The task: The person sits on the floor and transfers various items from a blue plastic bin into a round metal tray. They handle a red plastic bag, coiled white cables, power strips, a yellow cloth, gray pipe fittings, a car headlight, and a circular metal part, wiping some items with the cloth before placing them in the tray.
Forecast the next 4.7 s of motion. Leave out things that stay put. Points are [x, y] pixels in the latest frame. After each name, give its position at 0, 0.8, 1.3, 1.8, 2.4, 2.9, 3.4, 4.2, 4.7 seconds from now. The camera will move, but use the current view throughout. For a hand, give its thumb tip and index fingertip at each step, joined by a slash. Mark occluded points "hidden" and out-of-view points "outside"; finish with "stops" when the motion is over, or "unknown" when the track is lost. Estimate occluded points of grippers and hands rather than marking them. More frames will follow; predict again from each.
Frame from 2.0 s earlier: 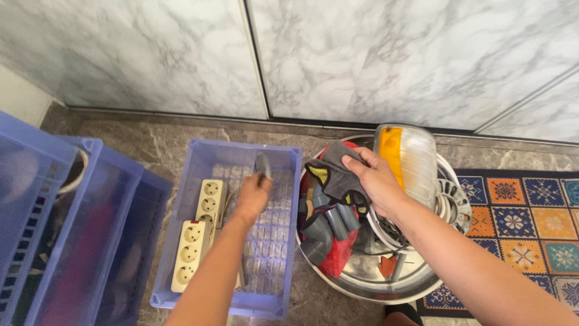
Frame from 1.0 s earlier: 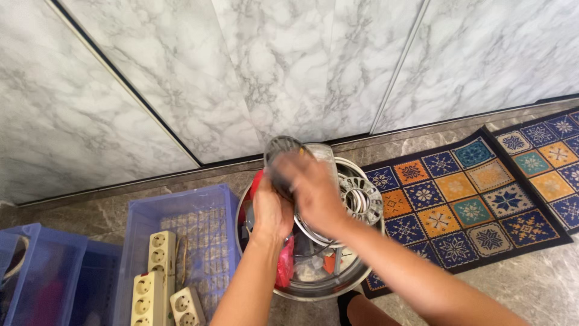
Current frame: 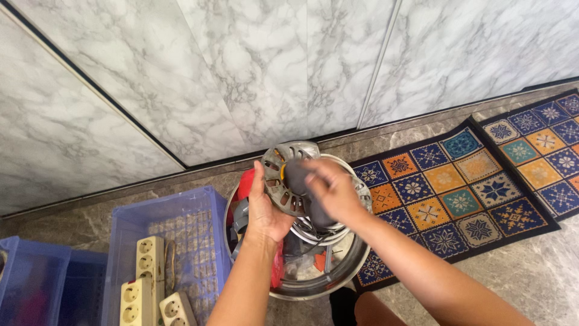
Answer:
dark gray cloth with yellow lining: [302, 183] [292, 173] [371, 199] [384, 222] [384, 205] [366, 177] [224, 202] [185, 271] [177, 236]
round slotted metal disc: [289, 178] [299, 168] [325, 172] [352, 193] [345, 198] [338, 206] stops
cream two-socket power strip: [177, 312] [177, 312] [177, 312] [177, 312] [177, 312] [177, 312] [177, 312] [176, 312] [160, 265]
left hand: [254, 163]/[291, 159] [274, 161]/[299, 161] [299, 164]/[321, 163] [322, 195]/[322, 190] [344, 243]/[344, 219] [349, 237]/[349, 216] [233, 222]/[230, 201] [190, 319]/[181, 314] [157, 259]/[176, 251]
right hand: [307, 173]/[300, 155] [308, 198]/[292, 178] [360, 174]/[359, 175] [373, 190]/[370, 193] [372, 197]/[390, 190] [363, 162]/[366, 160] [216, 205]/[204, 179] [182, 274]/[172, 261] [170, 231]/[166, 210]

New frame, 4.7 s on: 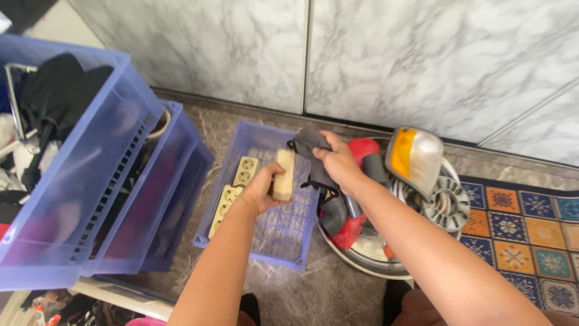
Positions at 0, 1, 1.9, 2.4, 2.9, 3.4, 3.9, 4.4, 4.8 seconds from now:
dark gray cloth with yellow lining: [314, 158] [483, 90] [493, 103] [483, 131] [452, 116] [472, 116] [451, 109] [490, 117] [485, 126]
cream two-socket power strip: [284, 175] [458, 150] [465, 141] [454, 143] [425, 124] [435, 122] [431, 155] [466, 170] [464, 162]
left hand: [282, 169]/[290, 172] [458, 126]/[459, 123] [434, 101]/[454, 107] [448, 112]/[433, 105] [403, 102]/[427, 99] [401, 99]/[410, 89] [414, 119]/[436, 123] [476, 142]/[467, 137] [449, 130]/[454, 134]
right hand: [314, 151]/[314, 132] [475, 116]/[469, 85] [487, 147]/[478, 116] [493, 130]/[488, 105] [469, 171]/[446, 146] [470, 162]/[455, 137] [458, 162]/[437, 130] [500, 148]/[478, 126] [493, 145]/[480, 123]

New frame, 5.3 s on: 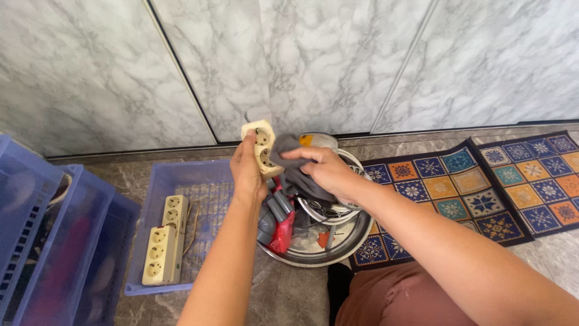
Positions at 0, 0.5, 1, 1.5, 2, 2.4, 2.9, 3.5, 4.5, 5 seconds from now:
dark gray cloth with yellow lining: [293, 163] [311, 150] [296, 160] [279, 163] [205, 205] [193, 223] [203, 193] [245, 118] [255, 120] [310, 124]
cream two-socket power strip: [263, 149] [271, 193] [276, 196] [274, 196] stops
cream three-socket power strip: [158, 254] [158, 254] [158, 254] [158, 254] [159, 247] [160, 248] [182, 201] [243, 149] [265, 156] [284, 152]
left hand: [252, 133]/[261, 136] [266, 183]/[262, 189] [271, 188]/[265, 191] [267, 191]/[262, 189] [178, 239]/[163, 237] [175, 266]/[168, 257] [204, 214]/[173, 210] [227, 139]/[233, 139] [273, 144]/[255, 122] [299, 148]/[284, 120]
right hand: [303, 170]/[283, 158] [320, 152]/[303, 145] [306, 162]/[290, 155] [289, 165]/[273, 158] [215, 202]/[196, 200] [202, 223]/[186, 222] [207, 193]/[193, 185] [271, 145]/[247, 133] [275, 144]/[255, 129] [305, 98]/[292, 108]

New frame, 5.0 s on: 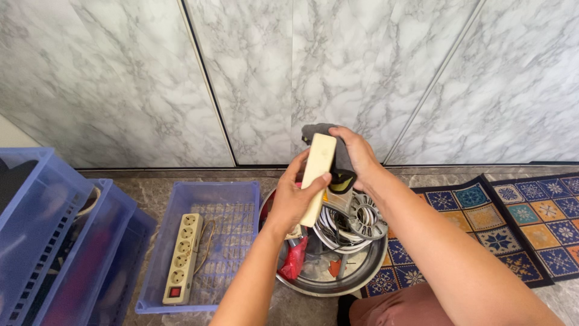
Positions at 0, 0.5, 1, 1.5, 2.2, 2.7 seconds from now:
dark gray cloth with yellow lining: [337, 152] [304, 181] [266, 164] [303, 169] [312, 187] [329, 191]
cream three-socket power strip: [316, 178] [268, 158] [251, 156] [274, 158] [285, 165] [288, 207]
left hand: [328, 175]/[314, 148] [262, 146]/[250, 144] [246, 154]/[253, 146] [255, 147]/[263, 141] [273, 157]/[288, 152] [281, 199]/[275, 192]
right hand: [333, 129]/[320, 136] [303, 157]/[294, 157] [288, 194]/[271, 178] [300, 166]/[292, 146] [306, 161]/[300, 166] [325, 185]/[321, 184]

